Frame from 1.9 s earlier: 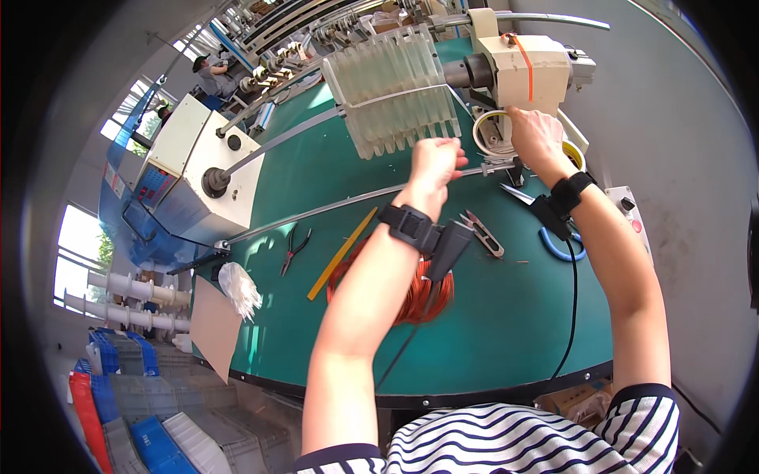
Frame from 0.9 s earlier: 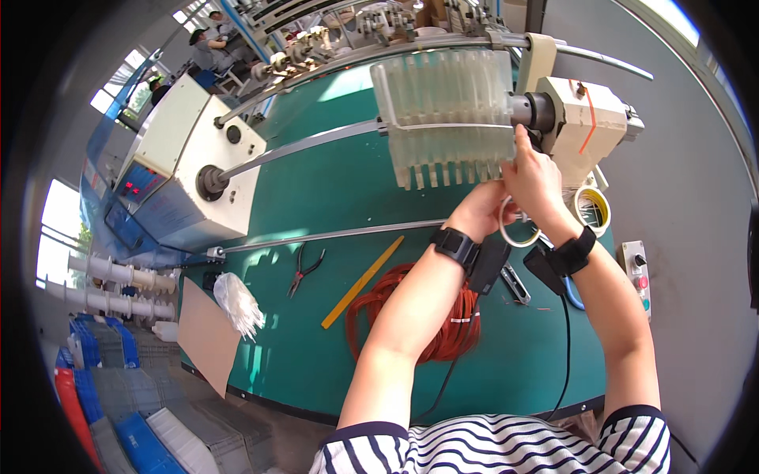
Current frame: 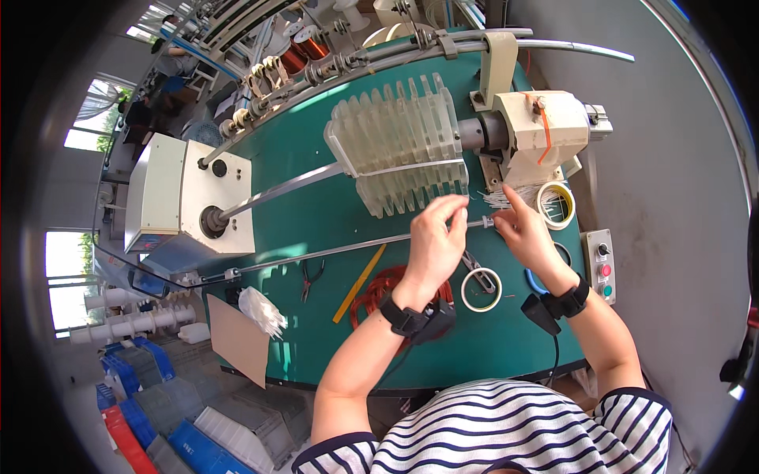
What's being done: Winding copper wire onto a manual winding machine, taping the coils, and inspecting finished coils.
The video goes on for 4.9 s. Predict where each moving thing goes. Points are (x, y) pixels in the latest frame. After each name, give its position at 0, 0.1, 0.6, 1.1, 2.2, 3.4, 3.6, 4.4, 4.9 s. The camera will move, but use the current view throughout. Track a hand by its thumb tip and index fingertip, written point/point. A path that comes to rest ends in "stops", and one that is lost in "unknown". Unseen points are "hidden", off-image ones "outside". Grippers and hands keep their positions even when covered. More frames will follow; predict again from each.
flat yellow stick: (358, 284) (358, 284) (358, 284) hidden hidden (314, 247) (399, 263) outside outside
blue transparent safety cover: (125, 237) (125, 237) (125, 237) (125, 237) (125, 237) (125, 237) (125, 237) (115, 253) (108, 254)
left hand: (461, 210)/(464, 200) (440, 121)/(442, 110) (411, 46)/(412, 50) (453, 68)/(456, 68) (391, 133)/(386, 114) (282, 264)/(281, 255) (380, 270)/(378, 259) (136, 297)/(140, 306) (137, 312)/(146, 312)
right hand: (497, 221)/(504, 187) (501, 227)/(504, 198) (482, 154)/(474, 141) (481, 95)/(462, 98) (462, 131)/(469, 134) (452, 220)/(446, 214) (402, 267)/(386, 219) outside outside

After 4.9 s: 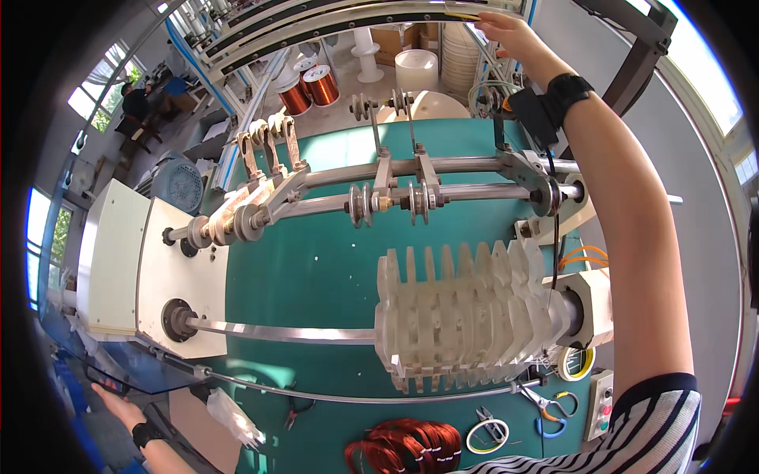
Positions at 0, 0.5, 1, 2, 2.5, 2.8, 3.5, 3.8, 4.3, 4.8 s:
thin white tape roll: (487, 436) (487, 436) (487, 436) (487, 436) (487, 436) (487, 436) (487, 436) (487, 436) (487, 436) (518, 419)
flat yellow stick: (465, 17) (710, 307) hidden hidden (509, 463) stops
blue transparent safety cover: (62, 290) (104, 294) outside (308, 447) stops
left hand: (92, 384)/(100, 380) outside/(234, 462) outside outside outside outside outside outside outside outside

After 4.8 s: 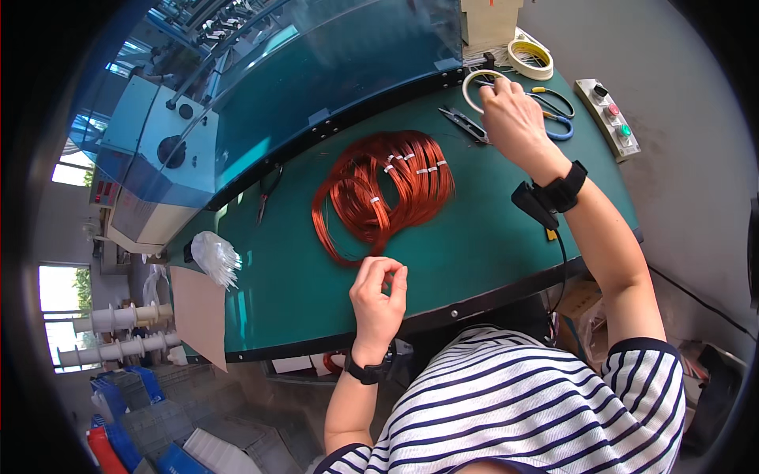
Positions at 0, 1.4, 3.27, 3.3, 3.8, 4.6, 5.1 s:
bundle of taped copper coils: (358, 204) (413, 237) (345, 262) (349, 260) (354, 266) (341, 279) (325, 274)
left hand: (403, 268)/(398, 270) (451, 293)/(443, 275) (345, 293)/(360, 293) (358, 295)/(371, 292) (384, 313)/(391, 297) (302, 259)/(297, 245) (320, 272)/(323, 256)
right hand: (491, 116)/(490, 101) (457, 199)/(435, 201) (347, 234)/(335, 239) (342, 237)/(331, 242) (348, 236)/(337, 239) (319, 252)/(319, 266) (308, 277)/(306, 287)

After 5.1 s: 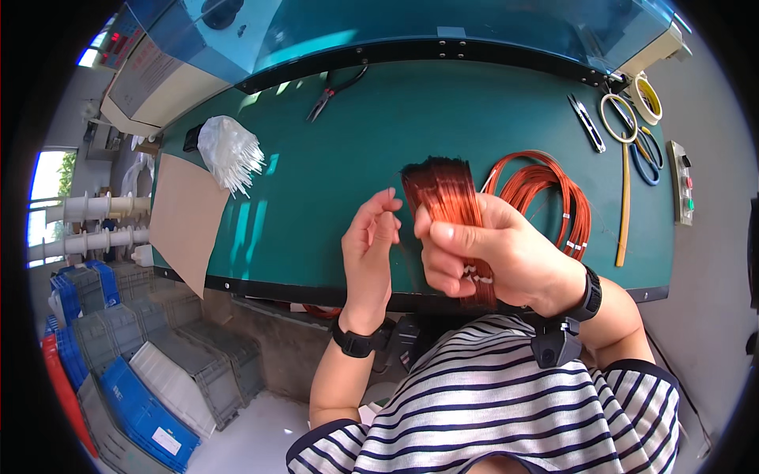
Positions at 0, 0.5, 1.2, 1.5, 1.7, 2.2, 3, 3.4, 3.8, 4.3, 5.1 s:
bundle of taped copper coils: (451, 225) (479, 231) (474, 219) (479, 192) (453, 198) (443, 175) (423, 169) (380, 179) stops
left hand: (390, 210)/(395, 189) (454, 190)/(465, 186) (462, 199)/(440, 165) (503, 269)/(499, 243) (476, 275)/(474, 247) (456, 262)/(456, 228) (432, 216)/(443, 211) (474, 197)/(474, 193) (473, 190)/(483, 187) (462, 192)/(474, 176) (470, 211)/(481, 222)
right hand: (437, 223)/(420, 235) (497, 197)/(495, 171) (489, 182)/(491, 168) (505, 155)/(495, 156) (489, 129)/(447, 150) (479, 103)/(426, 131) (470, 100)/(418, 126) (463, 98)/(425, 119) (451, 113)/(436, 131) (473, 91)/(438, 128) (462, 114)/(468, 104)

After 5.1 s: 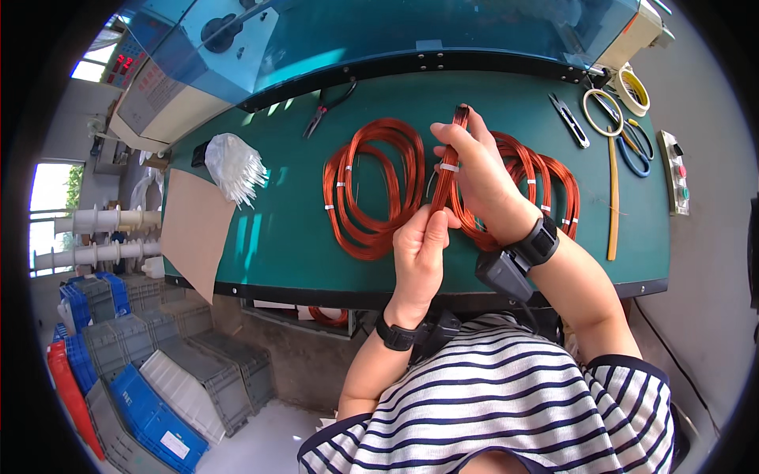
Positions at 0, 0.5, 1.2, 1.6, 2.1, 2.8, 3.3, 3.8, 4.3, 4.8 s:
bundle of taped copper coils: (527, 193) (527, 193) (527, 193) (527, 193) (539, 227) (541, 227) (522, 233) (504, 215) (508, 215) (493, 202)
left hand: (448, 213)/(461, 224) (435, 178)/(460, 188) (423, 216)/(447, 210) (484, 249)/(468, 209) (544, 283)/(542, 265) (506, 280)/(501, 234) (492, 204)/(503, 204) (491, 206)/(489, 186) (509, 215)/(479, 168) (505, 269)/(506, 245)
right hand: (435, 125)/(449, 113) (429, 127)/(448, 118) (542, 201)/(525, 193) (587, 235)/(583, 217) (590, 214)/(577, 200) (546, 189)/(530, 192) (570, 205)/(542, 197) (507, 197)/(506, 182) (521, 182)/(522, 174) (536, 137)/(489, 150)

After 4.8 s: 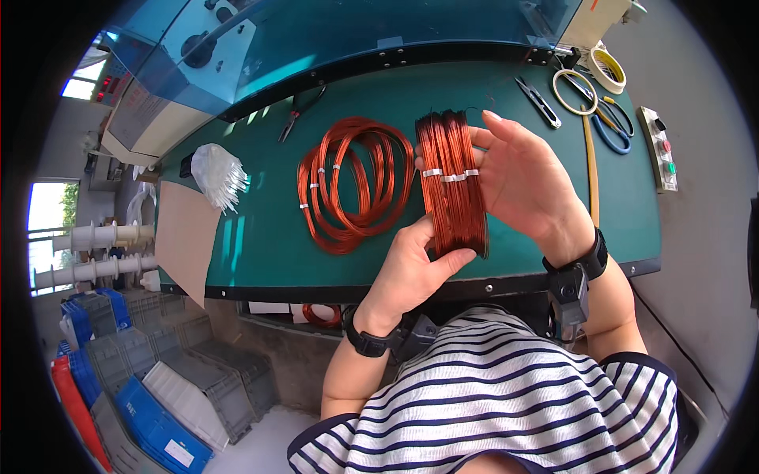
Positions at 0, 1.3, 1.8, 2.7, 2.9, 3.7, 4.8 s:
bundle of taped copper coils: (451, 184) (468, 168) (479, 177) (418, 179) (422, 188) (418, 188) (419, 181)
left hand: (474, 253)/(474, 229) (478, 219)/(483, 234) (486, 219)/(486, 247) (397, 181)/(395, 163) (408, 121)/(416, 102) (405, 127)/(399, 129) (438, 205)/(427, 225)
right hand: (489, 115)/(444, 133) (491, 110)/(475, 121) (471, 135)/(473, 124) (444, 114)/(427, 112) (442, 126)/(430, 123) (436, 124)/(434, 131) (441, 116)/(442, 126)

